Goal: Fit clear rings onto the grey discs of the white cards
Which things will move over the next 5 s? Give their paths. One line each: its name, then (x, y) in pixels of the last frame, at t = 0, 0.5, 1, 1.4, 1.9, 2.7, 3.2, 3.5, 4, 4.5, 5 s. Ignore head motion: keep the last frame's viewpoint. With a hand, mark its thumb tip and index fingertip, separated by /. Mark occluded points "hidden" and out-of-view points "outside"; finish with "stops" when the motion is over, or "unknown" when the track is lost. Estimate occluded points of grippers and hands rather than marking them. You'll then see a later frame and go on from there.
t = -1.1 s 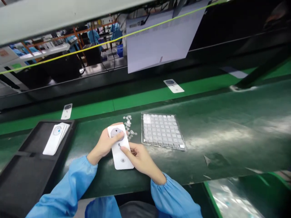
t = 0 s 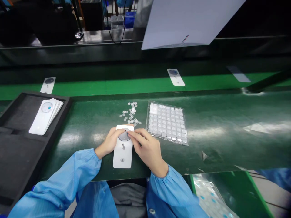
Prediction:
clear protective film with blue tab: (125, 135) (139, 132) hidden hidden hidden hidden hidden hidden hidden hidden hidden
small clear ring: (140, 123) (140, 123) (140, 123) (140, 123) (135, 126) (140, 158) (131, 133) stops
left hand: (126, 130)/(133, 127) (126, 130)/(132, 126) (127, 129)/(131, 122) (127, 128)/(130, 121) (122, 126)/(127, 120) (123, 125)/(117, 110) (133, 138)/(135, 132) (133, 138)/(136, 135) (135, 142)/(135, 122) (134, 142)/(128, 116) (133, 138)/(119, 112)
right hand: (132, 135)/(128, 133) (140, 130)/(138, 132) (224, 183)/(225, 186) (143, 127)/(142, 127) (139, 129)/(138, 129) (140, 157)/(140, 160) (134, 133)/(135, 143) (135, 136)/(135, 141) (135, 138)/(133, 142) (133, 137)/(132, 141) (131, 135)/(134, 136)

